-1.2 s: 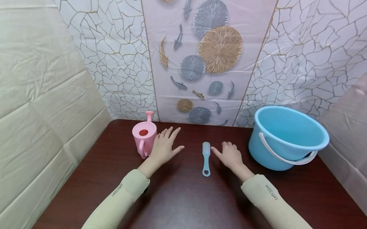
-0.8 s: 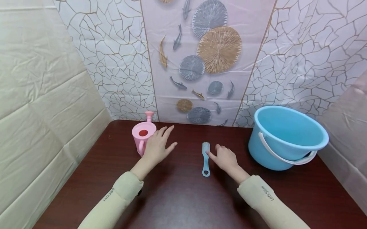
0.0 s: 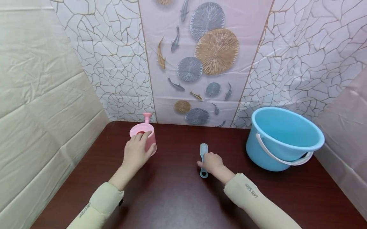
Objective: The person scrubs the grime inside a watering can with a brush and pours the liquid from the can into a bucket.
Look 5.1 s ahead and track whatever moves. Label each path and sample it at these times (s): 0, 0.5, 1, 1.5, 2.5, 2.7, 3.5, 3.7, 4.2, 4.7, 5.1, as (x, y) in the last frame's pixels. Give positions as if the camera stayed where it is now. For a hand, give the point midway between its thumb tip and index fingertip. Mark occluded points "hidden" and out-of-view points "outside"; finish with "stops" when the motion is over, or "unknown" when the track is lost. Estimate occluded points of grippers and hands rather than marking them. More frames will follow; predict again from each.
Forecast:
pink watering can: (143, 134) (143, 134) (143, 134) (144, 138) (144, 139) (144, 138) (144, 139) (144, 138) (144, 138) (146, 139) (152, 140)
light blue scrub brush: (204, 156) (204, 153) (204, 152) (205, 152) (204, 153) (201, 154) (205, 151) (204, 149) (205, 144) (208, 141) (210, 139)
left hand: (157, 137) (147, 143) (142, 149) (146, 148) (148, 148) (148, 148) (148, 149) (148, 148) (147, 149) (150, 150) (155, 152)
right hand: (205, 164) (205, 165) (203, 166) (208, 165) (208, 163) (208, 163) (210, 158) (208, 155) (208, 151) (210, 148) (213, 145)

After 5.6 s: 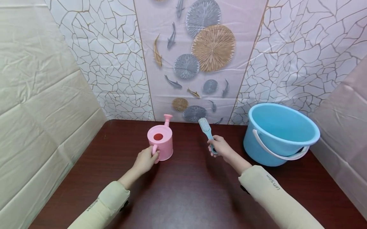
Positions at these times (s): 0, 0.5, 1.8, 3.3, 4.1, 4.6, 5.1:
pink watering can: (161, 141) (168, 143) (190, 144) (192, 144) stops
light blue scrub brush: (209, 134) (211, 131) (204, 128) (198, 131) (196, 136) (193, 139) (193, 140)
left hand: (162, 153) (168, 155) (193, 157) (199, 159) stops
right hand: (212, 141) (214, 139) (211, 139) (212, 125) (203, 128) (200, 137) (200, 138)

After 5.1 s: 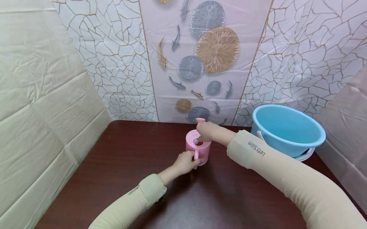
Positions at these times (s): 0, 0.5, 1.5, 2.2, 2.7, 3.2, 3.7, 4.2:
right hand: (203, 139) (200, 138) (200, 138) (202, 143) (199, 146) (203, 140) stops

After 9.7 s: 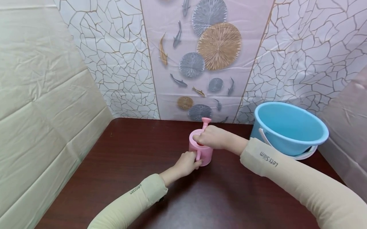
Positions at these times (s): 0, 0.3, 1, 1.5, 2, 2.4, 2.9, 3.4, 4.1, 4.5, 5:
right hand: (207, 137) (206, 138) (204, 136) (199, 141) (204, 135) (201, 136) (196, 139) (202, 137) (203, 135) (205, 135) (208, 136)

